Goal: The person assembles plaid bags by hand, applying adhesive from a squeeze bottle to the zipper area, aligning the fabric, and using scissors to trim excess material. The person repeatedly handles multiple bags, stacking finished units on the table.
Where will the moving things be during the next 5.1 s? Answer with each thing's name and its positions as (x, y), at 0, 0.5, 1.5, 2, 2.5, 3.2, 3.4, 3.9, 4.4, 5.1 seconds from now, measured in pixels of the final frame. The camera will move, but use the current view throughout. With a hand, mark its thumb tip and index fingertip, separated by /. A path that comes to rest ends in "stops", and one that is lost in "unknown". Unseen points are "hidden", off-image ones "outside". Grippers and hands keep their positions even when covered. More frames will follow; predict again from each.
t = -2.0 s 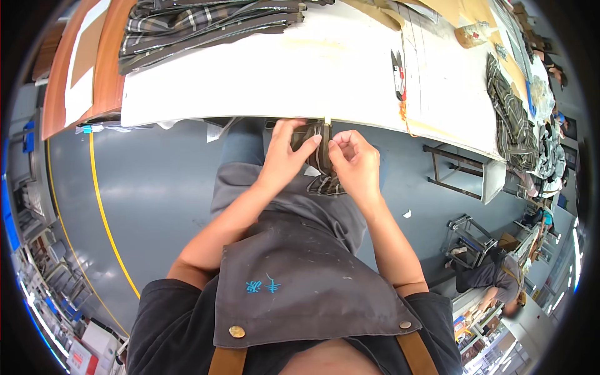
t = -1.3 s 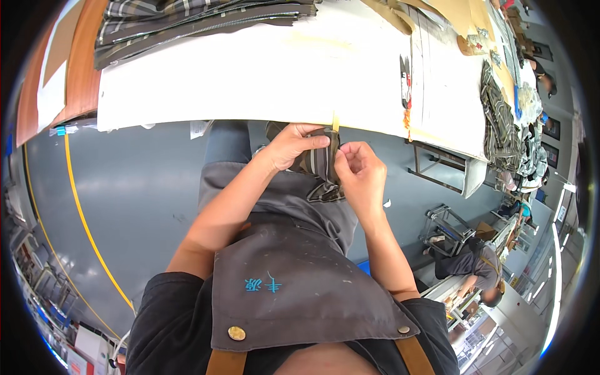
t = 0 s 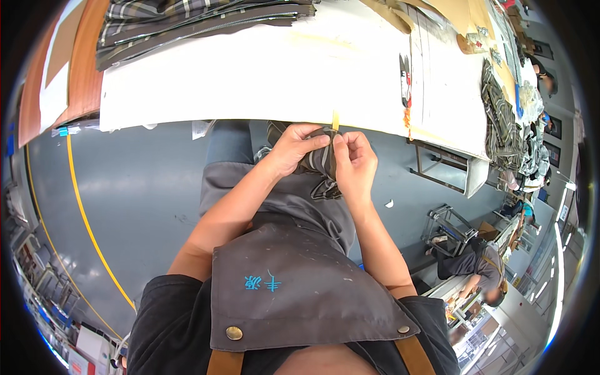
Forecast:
plaid zippered fabric bag: (319, 162) (317, 163) (327, 200) (339, 241) (341, 251) (319, 249) (326, 244) (412, 113) (374, 39) (364, 40)
left hand: (326, 139)/(333, 131) (324, 136)/(331, 129) (311, 212)/(309, 197) (321, 270)/(347, 234) (313, 275)/(359, 247) (300, 266)/(350, 234) (303, 281)/(344, 241) (280, 140)/(285, 108) (329, 125)/(335, 111) (351, 132)/(367, 123)
right hand: (338, 135)/(338, 145) (334, 142)/(336, 141) (354, 229)/(358, 226) (372, 249)/(372, 247) (369, 272)/(378, 268) (354, 270)/(369, 275) (373, 269)/(386, 277) (545, 161)/(546, 154) (440, 142)/(440, 131) (458, 34)/(471, 45)

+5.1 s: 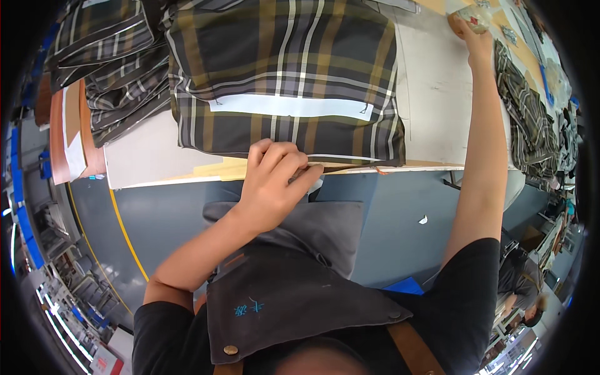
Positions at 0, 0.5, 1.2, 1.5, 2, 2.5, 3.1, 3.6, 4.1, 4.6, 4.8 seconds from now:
plaid zippered fabric bag: (289, 73) (280, 101) (284, 106) (283, 112) (275, 109) (277, 115) (276, 112) (280, 112) (266, 111) (266, 106) (268, 112)
squeeze bottle of amber glue: (469, 21) (498, 48) (493, 245) (482, 184) (311, 190) (365, 139) (320, 184) (378, 129) (327, 107) (324, 105) (344, 126)
left hand: (305, 178)/(317, 167) (269, 194)/(280, 184) (276, 189)/(284, 181) (277, 187)/(281, 178) (270, 186)/(278, 179) (278, 181)/(277, 177) (275, 182)/(278, 177) (274, 181)/(279, 177) (273, 190)/(265, 185) (260, 179)/(263, 191) (262, 181)/(266, 190)
right hand: (455, 17)/(478, 28) (489, 49)/(498, 45) (504, 257)/(508, 224) (519, 217)/(502, 145) (339, 192)/(359, 83) (380, 152)/(395, 83) (319, 199)/(350, 118) (413, 141)/(381, 85) (369, 101)/(326, 65) (360, 108)/(324, 72) (350, 156)/(340, 78)

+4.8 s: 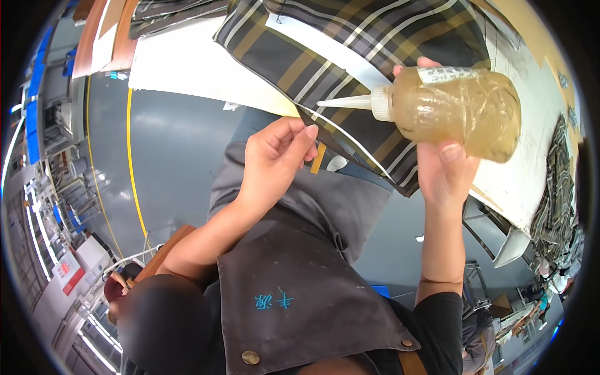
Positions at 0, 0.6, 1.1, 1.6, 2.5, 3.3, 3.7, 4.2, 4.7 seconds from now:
plaid zippered fabric bag: (356, 58) (360, 50) (354, 63) (340, 48) (445, 120) (448, 120) (440, 118) (437, 115) (439, 125)
squeeze bottle of amber glue: (452, 109) (422, 130) (545, 127) (525, 160) stops
left hand: (314, 129)/(313, 141) (328, 125)/(323, 127) (317, 125)/(309, 132) (278, 104)/(269, 103) (382, 26)/(374, 22) outside (409, 22)/(432, 22) (419, 16)/(434, 8) (439, 11)/(442, 7)
right hand: (452, 141)/(451, 63) (378, 159)/(438, 63) (563, 135)/(537, 98) (479, 30)/(499, 34) (398, 103)/(401, 79) (417, 82)/(418, 55) (440, 80)/(461, 56) (517, 126)/(538, 114) (433, 61)/(439, 38)

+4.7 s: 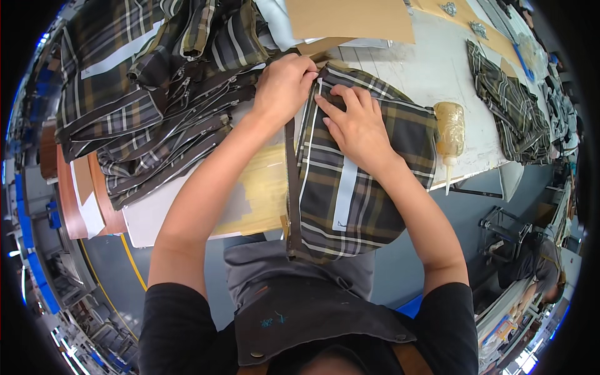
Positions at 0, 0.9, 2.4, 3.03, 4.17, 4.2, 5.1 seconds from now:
squeeze bottle of amber glue: (449, 130) (466, 128) (396, 70) (394, 71) (385, 86) (385, 87) (405, 125)
left hand: (311, 74)/(311, 69) (315, 76)/(319, 71) (316, 76)/(322, 72) (317, 77)/(320, 73) (315, 78)/(321, 71) (315, 78)/(320, 72) (308, 109)/(302, 73)
right hand: (330, 121)/(322, 100) (473, 120)/(478, 117) (374, 70)/(414, 61) (372, 69)/(411, 62) (370, 85)/(389, 74) (369, 87)/(388, 75) (408, 124)/(403, 108)

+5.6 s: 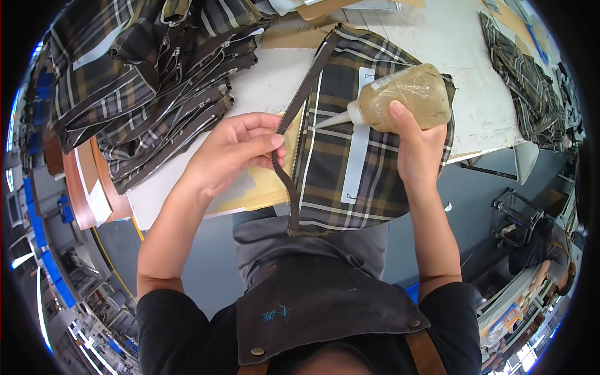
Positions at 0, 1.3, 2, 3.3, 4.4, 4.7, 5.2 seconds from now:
squeeze bottle of amber glue: (403, 99) (378, 129) (371, 155) (373, 167) (499, 110) stops
left hand: (279, 139)/(288, 127) (277, 174)/(290, 156) (275, 190)/(280, 190) (271, 190)/(275, 191) (280, 199)/(282, 191) (279, 196)/(263, 199) (287, 199)/(278, 174)
right hand: (392, 104)/(407, 83) (360, 138)/(390, 109) (352, 169)/(380, 131) (349, 190)/(390, 138) (372, 175)/(370, 165) (322, 202)/(322, 186) (321, 212)/(322, 202)

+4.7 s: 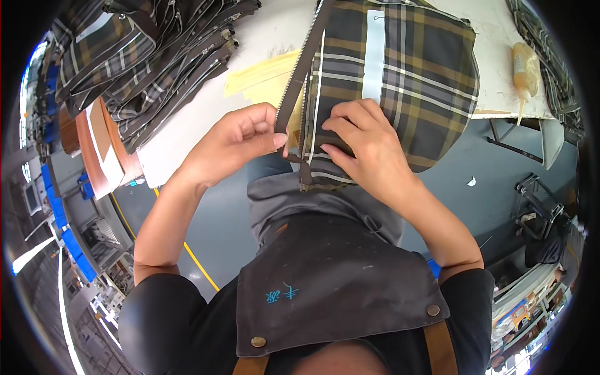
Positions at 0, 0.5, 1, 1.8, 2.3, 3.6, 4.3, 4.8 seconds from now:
plaid zippered fabric bag: (386, 86) (388, 87) (386, 88) (385, 85) (390, 87) (374, 80) (375, 76) (375, 75)
squeeze bottle of amber glue: (525, 70) (525, 70) (525, 70) (525, 70) (529, 74) (372, 121) (374, 133) (378, 134)
left hand: (284, 138)/(267, 141) (294, 142)/(285, 116) (298, 157)/(283, 169) (288, 157)/(287, 167) (286, 156)/(288, 166) stops
right hand: (334, 149)/(333, 130) (332, 159)/(332, 146) (318, 184)/(315, 170) (332, 157)/(330, 153) (525, 61)/(546, 67) (342, 146)/(392, 86) (341, 162)/(402, 94) (346, 158)/(408, 98)

